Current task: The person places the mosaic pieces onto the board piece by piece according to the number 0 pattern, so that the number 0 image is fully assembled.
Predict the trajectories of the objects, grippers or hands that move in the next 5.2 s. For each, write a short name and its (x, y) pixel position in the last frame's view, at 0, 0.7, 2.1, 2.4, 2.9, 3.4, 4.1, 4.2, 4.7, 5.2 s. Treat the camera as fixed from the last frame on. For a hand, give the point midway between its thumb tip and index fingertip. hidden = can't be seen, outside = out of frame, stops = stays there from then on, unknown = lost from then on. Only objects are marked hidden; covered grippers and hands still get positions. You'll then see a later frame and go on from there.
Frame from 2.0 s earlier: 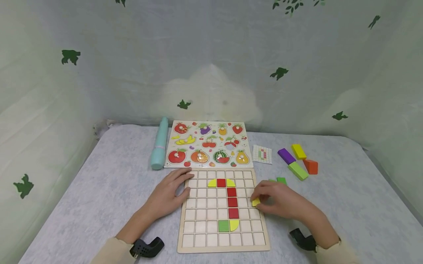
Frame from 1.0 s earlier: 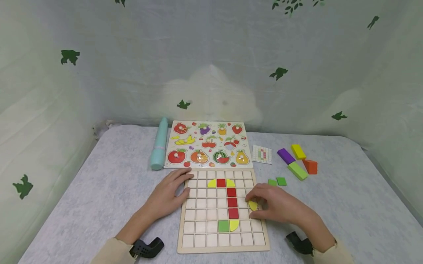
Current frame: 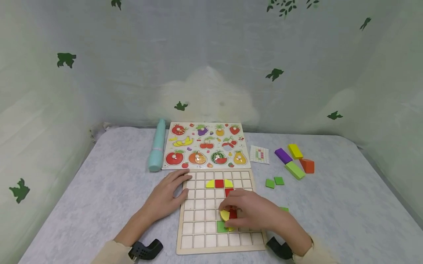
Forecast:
yellow quarter-circle mosaic piece: (225, 215) (211, 227) stops
green square mosaic piece: (270, 183) (270, 183) (270, 183) (270, 183) (255, 182) (229, 197) (211, 215) stops
right hand: (216, 219) (201, 231) (258, 184) (262, 184) (247, 184) (221, 198) (204, 218) (203, 218) (217, 207) (248, 187)

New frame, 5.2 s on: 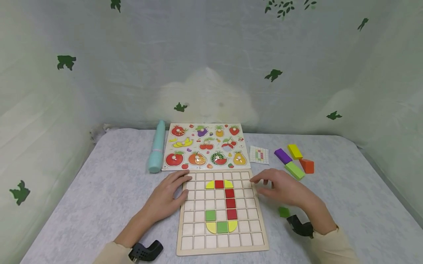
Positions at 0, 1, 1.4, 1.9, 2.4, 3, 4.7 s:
green square mosaic piece: (278, 180) (278, 179) (268, 178) (246, 181) (216, 199) (213, 204) (210, 204)
right hand: (248, 188) (269, 182) (260, 180) (239, 184) (211, 201) (206, 207) (239, 189)

